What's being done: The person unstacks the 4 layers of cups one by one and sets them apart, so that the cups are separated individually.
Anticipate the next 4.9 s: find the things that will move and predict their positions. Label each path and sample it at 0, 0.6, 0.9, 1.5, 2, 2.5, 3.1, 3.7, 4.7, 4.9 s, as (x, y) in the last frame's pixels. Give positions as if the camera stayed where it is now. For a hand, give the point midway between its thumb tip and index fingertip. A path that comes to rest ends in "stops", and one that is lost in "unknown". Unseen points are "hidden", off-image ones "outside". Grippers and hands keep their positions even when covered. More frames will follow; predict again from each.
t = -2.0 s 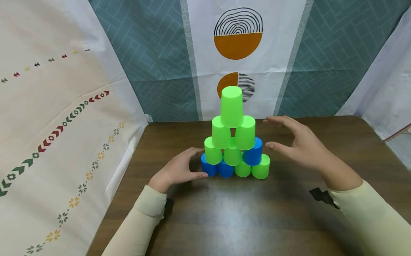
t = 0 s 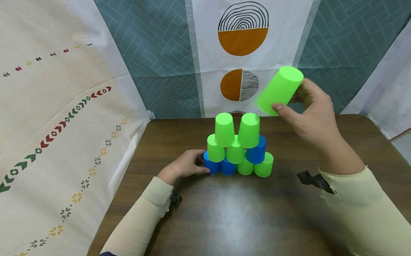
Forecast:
green plastic cup: (280, 90) (314, 127) (319, 132) (324, 134) stops
green plastic cup: (249, 131) (249, 131) (249, 131) (249, 131) (249, 131) (249, 131) (249, 131) (249, 131) (253, 127) (265, 124)
right hand: (276, 94) (315, 127) (321, 132) (328, 135) (328, 135) (328, 123) (296, 116) (260, 124) (253, 125) (265, 121)

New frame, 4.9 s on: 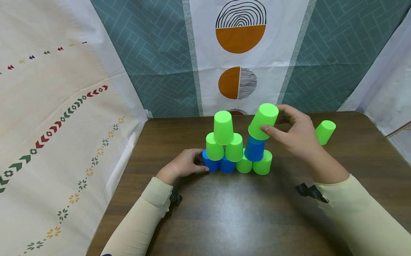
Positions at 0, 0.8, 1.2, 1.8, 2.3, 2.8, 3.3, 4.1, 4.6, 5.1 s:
green plastic cup: (263, 122) (313, 132) (324, 141) (333, 147) stops
right hand: (264, 119) (316, 131) (328, 137) (336, 144) (336, 145) (335, 146) (336, 136) (270, 117) (237, 122) (220, 125)

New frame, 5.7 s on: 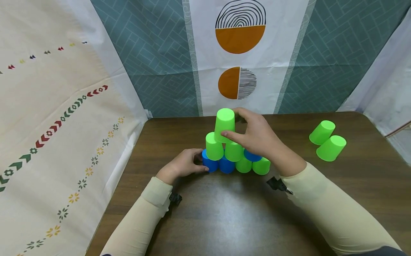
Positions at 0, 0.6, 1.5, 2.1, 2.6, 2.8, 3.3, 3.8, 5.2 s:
green plastic cup: (225, 125) (247, 119) (319, 120) (339, 146) (343, 162) (343, 163) (341, 165) (340, 165) (345, 162)
right hand: (222, 123) (246, 116) (321, 120) (342, 145) (344, 160) (344, 162) (341, 163) (342, 160) (268, 139)

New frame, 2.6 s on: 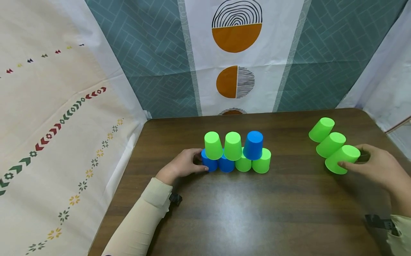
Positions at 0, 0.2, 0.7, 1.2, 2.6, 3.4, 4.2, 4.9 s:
blue plastic cup: (254, 145) (254, 145) (254, 145) (254, 145) (254, 145) (252, 145) (267, 131) (282, 130)
right hand: (343, 157) (344, 159) (341, 160) (341, 158) (266, 137) (252, 141) (270, 128) (285, 125)

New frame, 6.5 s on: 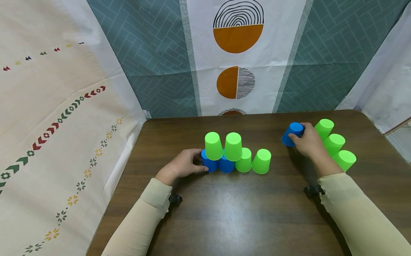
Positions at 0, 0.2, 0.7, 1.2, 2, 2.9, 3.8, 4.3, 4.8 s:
green plastic cup: (233, 146) (233, 146) (233, 146) (233, 146) (233, 146) (245, 140) (293, 145) (294, 148) (294, 149)
right hand: (295, 129) (295, 129) (299, 121) (281, 119) (237, 141) (246, 134) (296, 139) (296, 141) (296, 143)

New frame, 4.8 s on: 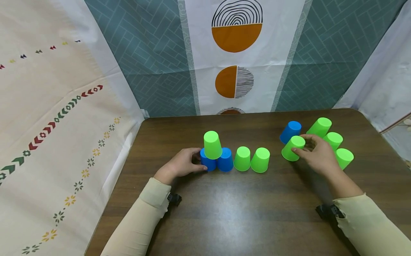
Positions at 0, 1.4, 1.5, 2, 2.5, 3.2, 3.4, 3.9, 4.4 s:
green plastic cup: (213, 144) (213, 144) (213, 144) (212, 145) (212, 145) (236, 140) (250, 139) (280, 147) (299, 159)
right hand: (295, 142) (238, 136) (230, 139) (212, 143) (210, 142) (237, 136) (251, 136) (282, 144) (302, 156)

